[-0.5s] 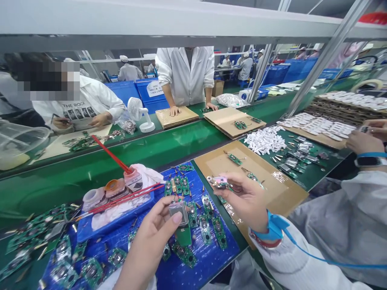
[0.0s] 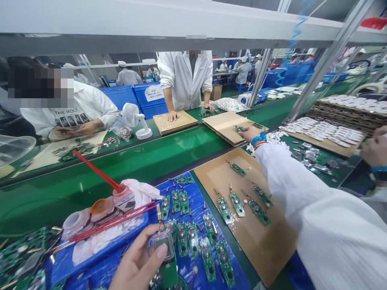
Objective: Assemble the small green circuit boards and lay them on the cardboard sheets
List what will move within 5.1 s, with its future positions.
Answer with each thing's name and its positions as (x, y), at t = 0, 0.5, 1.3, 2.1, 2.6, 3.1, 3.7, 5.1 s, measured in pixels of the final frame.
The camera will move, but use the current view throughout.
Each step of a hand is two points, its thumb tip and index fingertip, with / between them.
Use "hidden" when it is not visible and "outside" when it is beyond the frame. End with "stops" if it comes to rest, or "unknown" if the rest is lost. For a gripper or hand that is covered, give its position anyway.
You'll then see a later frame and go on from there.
small green circuit board: (164, 251) (163, 231) (159, 255) (172, 241) (188, 221) (213, 175) stops
small green circuit board: hidden hidden (206, 193) (219, 184) (237, 131) (235, 133) (233, 136) (233, 136)
small green circuit board: (184, 202) (184, 202) (184, 202) (184, 202) (184, 202) (183, 197) (181, 192) (208, 180)
left hand: (162, 236)/(160, 226) (165, 223)/(161, 218) (164, 249)/(163, 236) (178, 240)/(176, 236) (189, 219)/(185, 213) (218, 173)/(215, 175) (176, 192)/(172, 194) (176, 201)/(175, 205)
right hand: (237, 123)/(238, 124) (196, 142)/(196, 144) (203, 200)/(203, 194) (216, 194)/(216, 186) (234, 130)/(238, 130) unknown

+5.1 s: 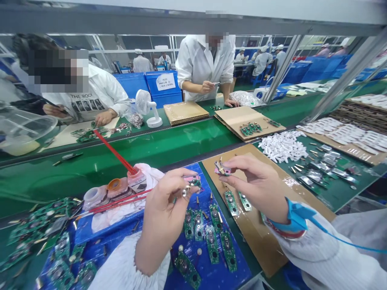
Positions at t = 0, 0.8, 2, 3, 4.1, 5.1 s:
small green circuit board: (192, 185) (217, 160) (222, 176) (235, 205) stops
small green circuit board: (223, 170) (256, 164) (255, 166) (255, 166) (255, 166) hidden
left hand: (190, 186)/(190, 189) (220, 157)/(210, 146) (228, 168)/(222, 160) (110, 285)/(112, 261) (178, 215)/(172, 209) (157, 263)/(144, 242)
right hand: (223, 177)/(223, 170) (256, 159)/(257, 158) (258, 122)/(259, 124) (241, 169)/(242, 166) unknown

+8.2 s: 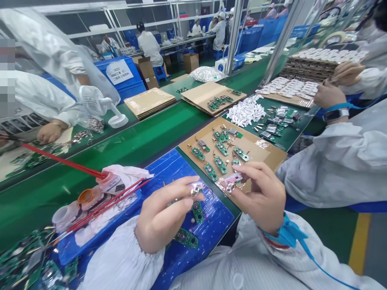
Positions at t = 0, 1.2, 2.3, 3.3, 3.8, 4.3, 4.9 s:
small green circuit board: (197, 191) (205, 100) hidden hidden hidden hidden hidden
small green circuit board: (233, 180) (256, 146) (254, 154) stops
small green circuit board: hidden hidden (184, 191) (182, 199) (192, 201) (197, 200) (209, 143)
small green circuit board: hidden hidden (199, 199) (221, 188) (226, 184) (230, 182) (225, 111)
left hand: (189, 197)/(203, 198) (205, 95)/(202, 95) (192, 197)/(186, 191) (184, 202)/(187, 196) (187, 215)/(199, 213) (193, 216)/(205, 212) (204, 147)/(206, 138)
right hand: (229, 180)/(233, 168) (253, 146)/(260, 149) (200, 205)/(201, 195) (222, 189)/(218, 182) (224, 193)/(223, 177) (227, 191)/(226, 175) (219, 109)/(222, 105)

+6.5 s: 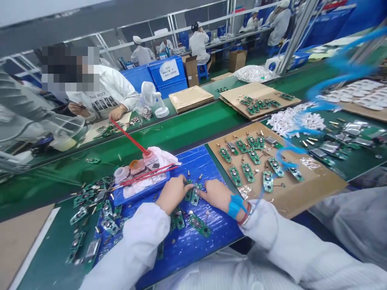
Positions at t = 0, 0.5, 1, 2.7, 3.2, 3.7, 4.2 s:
small green circuit board: (188, 190) (184, 186) (189, 201) (244, 101) (242, 104) stops
small green circuit board: (197, 194) (205, 186) (217, 188) (258, 98) stops
small green circuit board: (200, 226) (200, 226) (200, 226) (200, 226) (200, 226) (194, 221) (213, 218)
left hand: (190, 185)/(186, 182) (188, 188)/(188, 183) (190, 203)/(191, 198) (239, 101)/(236, 101) (227, 139)/(225, 140) (175, 213)/(172, 202) (181, 206)/(178, 196)
right hand: (198, 192)/(203, 193) (205, 192)/(205, 185) (218, 193)/(219, 187) (255, 96)/(258, 94) (236, 143)/(233, 144) (194, 235)/(196, 217) (210, 221)/(211, 211)

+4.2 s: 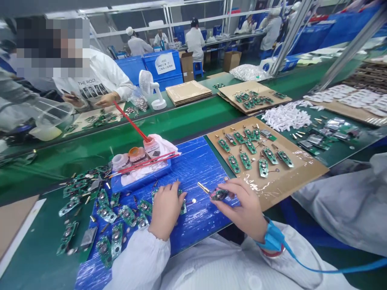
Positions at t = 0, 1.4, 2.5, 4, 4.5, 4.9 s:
small green circuit board: (181, 201) (195, 188) (249, 100) hidden hidden hidden
small green circuit board: (220, 194) (244, 179) (293, 157) stops
small green circuit board: (145, 207) hidden hidden hidden (153, 197) (160, 194)
small green circuit board: hidden hidden hidden hidden (167, 199) (188, 187)
left hand: (183, 191)/(180, 182) (199, 188)/(197, 178) (263, 95)/(251, 96) unknown
right hand: (216, 198)/(218, 188) (240, 185)/(243, 173) (260, 100)/(254, 101) (228, 173)/(225, 169) (166, 206)/(173, 195) (190, 193)/(189, 186)

